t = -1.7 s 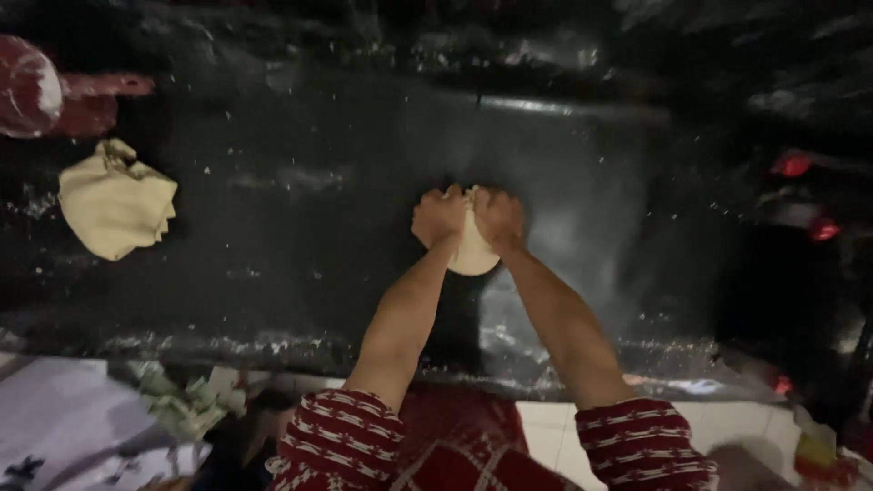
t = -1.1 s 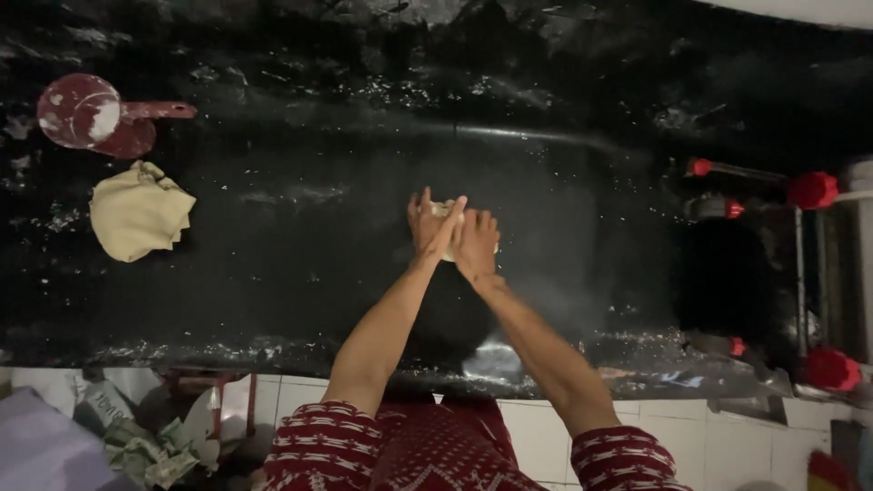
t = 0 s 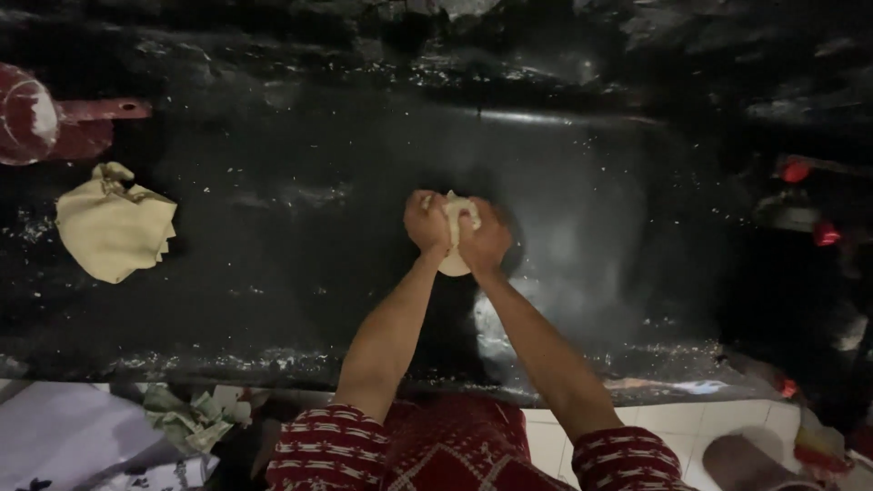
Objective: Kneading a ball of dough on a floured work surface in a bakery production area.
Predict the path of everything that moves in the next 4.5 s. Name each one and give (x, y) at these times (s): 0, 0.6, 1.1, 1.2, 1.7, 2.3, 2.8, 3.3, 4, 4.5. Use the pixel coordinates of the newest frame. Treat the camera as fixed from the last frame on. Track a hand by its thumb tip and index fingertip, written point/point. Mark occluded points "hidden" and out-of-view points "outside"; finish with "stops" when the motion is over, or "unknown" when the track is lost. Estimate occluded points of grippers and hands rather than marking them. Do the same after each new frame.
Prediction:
pale dough ball: (457, 233) (460, 244) (471, 265) (471, 261) (463, 249) (471, 250) (461, 262) (462, 244) stops
left hand: (436, 197)/(440, 199) (464, 191)/(457, 199) (482, 251)/(461, 227) (474, 244)/(461, 225) (450, 219)/(452, 226) (464, 232)/(452, 218) (445, 241)/(445, 224) (437, 216)/(442, 223) (474, 239)/(437, 214) (451, 237)/(443, 220)
right hand: (462, 211)/(471, 199) (464, 213)/(471, 216) (482, 241)/(495, 231) (480, 236)/(497, 226) (469, 217)/(478, 216) (477, 231)/(471, 236) (460, 249)/(471, 228) (469, 206)/(470, 205) (494, 202)/(499, 193) (462, 240)/(490, 211)

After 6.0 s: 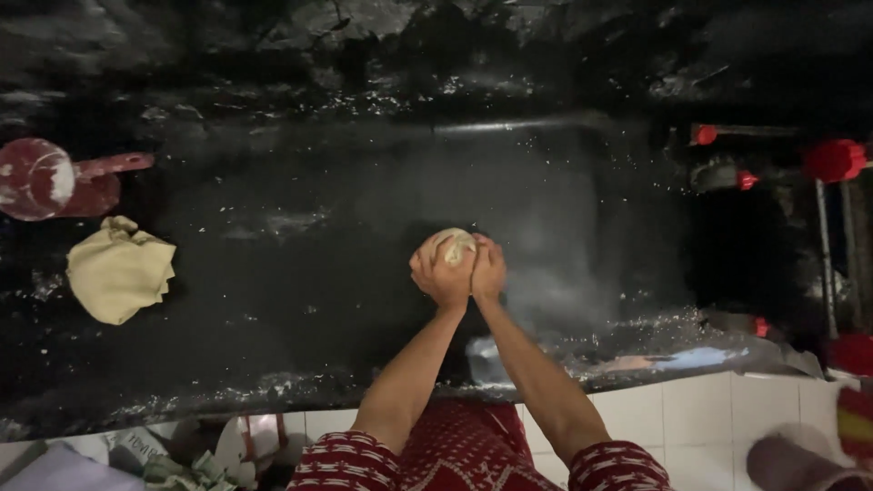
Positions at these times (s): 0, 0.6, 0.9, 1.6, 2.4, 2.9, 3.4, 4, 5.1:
pale dough ball: (456, 256) (465, 244) (453, 246) (417, 244) (403, 225) (430, 250) (424, 250) (423, 234) (445, 270)
left hand: (466, 248)/(453, 239) (450, 217)/(449, 223) (433, 201)/(434, 204) (409, 217)/(390, 209) (366, 195)/(374, 202) (437, 217)/(410, 213) (411, 222)/(402, 220) (385, 206)/(393, 220) (460, 249)/(433, 231)
right hand: (483, 244)/(474, 235) (490, 213)/(490, 223) (464, 203)/(461, 222) (417, 233)/(425, 224) (395, 195)/(411, 195) (441, 247)/(437, 245) (415, 227)/(434, 216) (417, 196)/(427, 205) (463, 238)/(457, 230)

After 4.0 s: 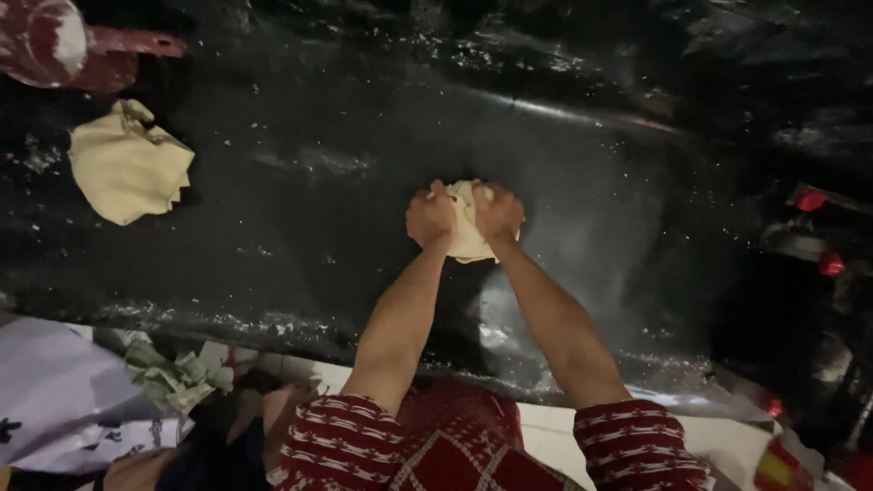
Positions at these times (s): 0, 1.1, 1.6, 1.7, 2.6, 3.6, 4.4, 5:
pale dough ball: (467, 222) (480, 271) (485, 250) (485, 249) (478, 248) (466, 212) (438, 267) (430, 246)
left hand: (438, 185)/(438, 198) (507, 259)/(481, 227) (504, 217)/(486, 226) (497, 210)/(483, 221) (499, 241)/(461, 202) (459, 175)/(442, 194) (414, 244)/(419, 217) (426, 207)/(416, 208)
right hand: (473, 181)/(478, 189) (511, 245)/(504, 231) (518, 217)/(506, 231) (518, 208)/(507, 227) (507, 237)/(517, 225) (478, 181)/(486, 177) (432, 292)/(447, 268) (423, 235)/(441, 209)

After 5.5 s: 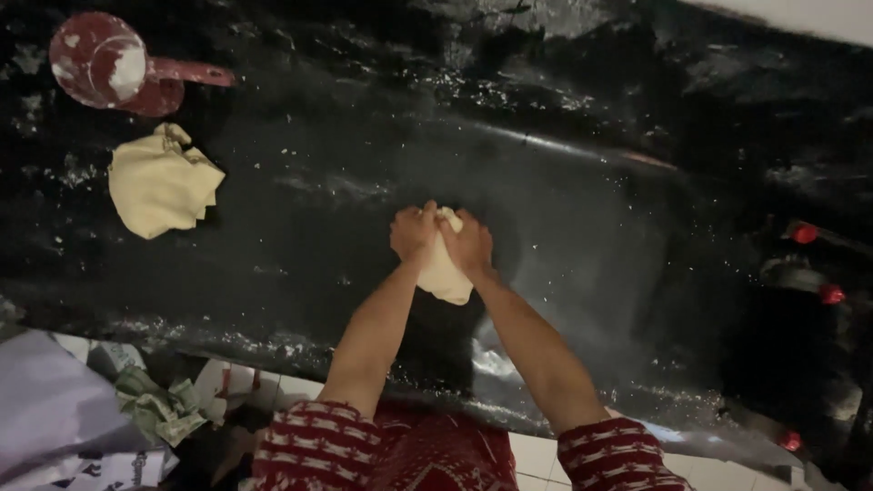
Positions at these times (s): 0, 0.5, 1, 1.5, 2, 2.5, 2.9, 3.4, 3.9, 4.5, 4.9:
pale dough ball: (442, 256) (471, 273) (479, 261) (467, 248) (482, 253) (525, 248) (532, 235) (534, 228) (513, 269) (510, 229) (509, 213)
left hand: (435, 206)/(428, 216) (481, 276)/(456, 244) (474, 248)/(465, 229) (454, 216)/(450, 222) (453, 229)/(448, 241) (526, 234)/(490, 197) (524, 213)/(514, 200) (514, 196)/(511, 198) (538, 327)/(509, 253) (515, 214)/(487, 192) (493, 191)/(489, 188)
right hand: (438, 223)/(451, 216) (471, 230)/(473, 243) (478, 238)/(491, 225) (469, 212)/(476, 204) (485, 237)/(493, 214) (532, 243)/(560, 229) (543, 217)/(560, 207) (561, 204)/(560, 199) (548, 252)/(546, 259) (519, 213)/(542, 202) (524, 190)/(535, 182)

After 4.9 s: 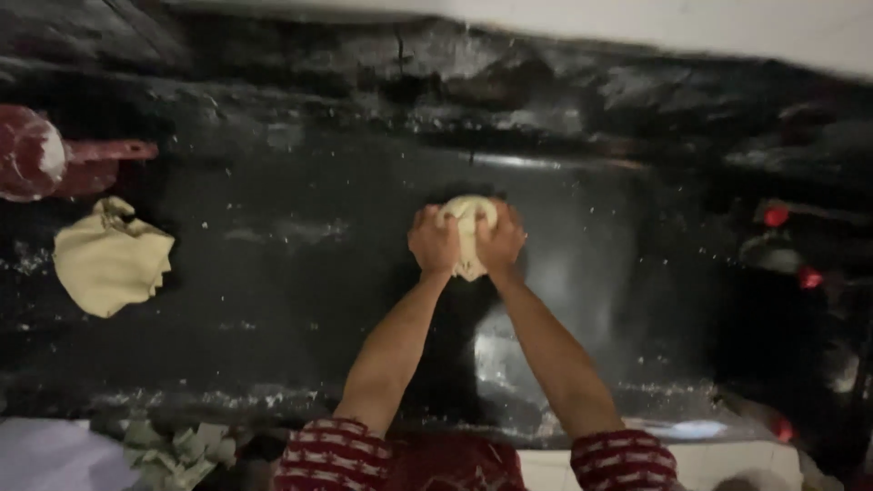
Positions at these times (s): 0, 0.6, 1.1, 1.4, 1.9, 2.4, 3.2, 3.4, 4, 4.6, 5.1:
pale dough ball: (467, 236) (438, 275) (442, 300) (431, 300) (432, 282) (445, 315) (460, 305) (458, 298) (460, 300) (456, 307) (455, 295)
left hand: (446, 216)/(443, 212) (398, 269)/(404, 250) (460, 271)/(440, 255) (434, 283)/(415, 271) (420, 261)/(412, 257) (452, 310)/(430, 284) (470, 292)/(458, 281) (466, 275)/(456, 276) (444, 262)/(439, 268) (467, 289)/(452, 269) (459, 257)/(452, 264)
right hand: (478, 210)/(489, 199) (446, 287)/(456, 265) (467, 294)/(474, 288) (440, 266)/(449, 258) (445, 240)/(444, 246) (457, 298)/(453, 288) (474, 274)/(469, 267) (476, 264)/(474, 269) (474, 261)/(480, 251) (464, 285)/(473, 262) (466, 260)/(462, 256)

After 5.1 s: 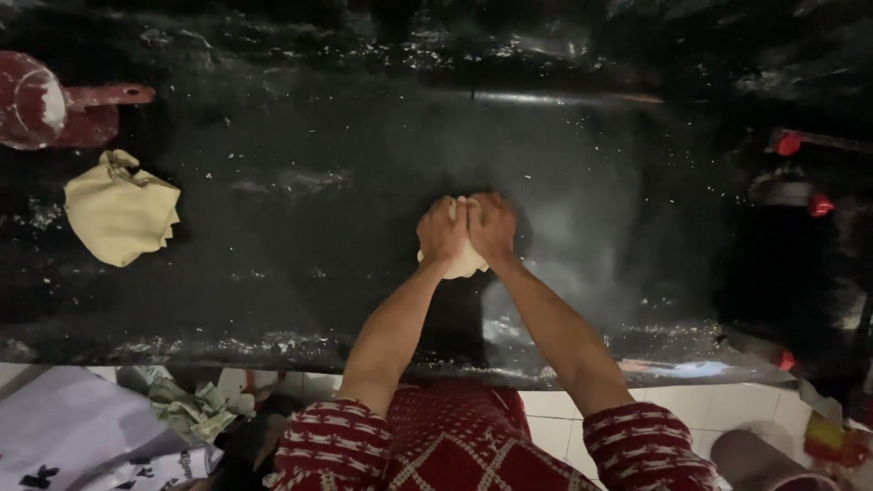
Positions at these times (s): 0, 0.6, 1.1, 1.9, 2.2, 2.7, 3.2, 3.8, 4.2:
pale dough ball: (461, 240) (459, 249) (466, 238) (457, 245) (460, 251) (455, 226) stops
left hand: (463, 200)/(457, 209) (451, 210)/(448, 207) (461, 229)/(454, 204) (460, 294)/(428, 231) (453, 285)/(450, 220) (450, 253)/(454, 192) (449, 238)/(430, 191) (452, 253)/(428, 204) (434, 241)/(433, 203)
right hand: (471, 203)/(467, 200) (474, 221)/(475, 213) (458, 225)/(471, 202) (478, 210)/(485, 208) (465, 305)/(472, 230) (450, 261)/(456, 194) (448, 247)/(459, 194) (448, 238)/(457, 186) (444, 247)/(464, 198)

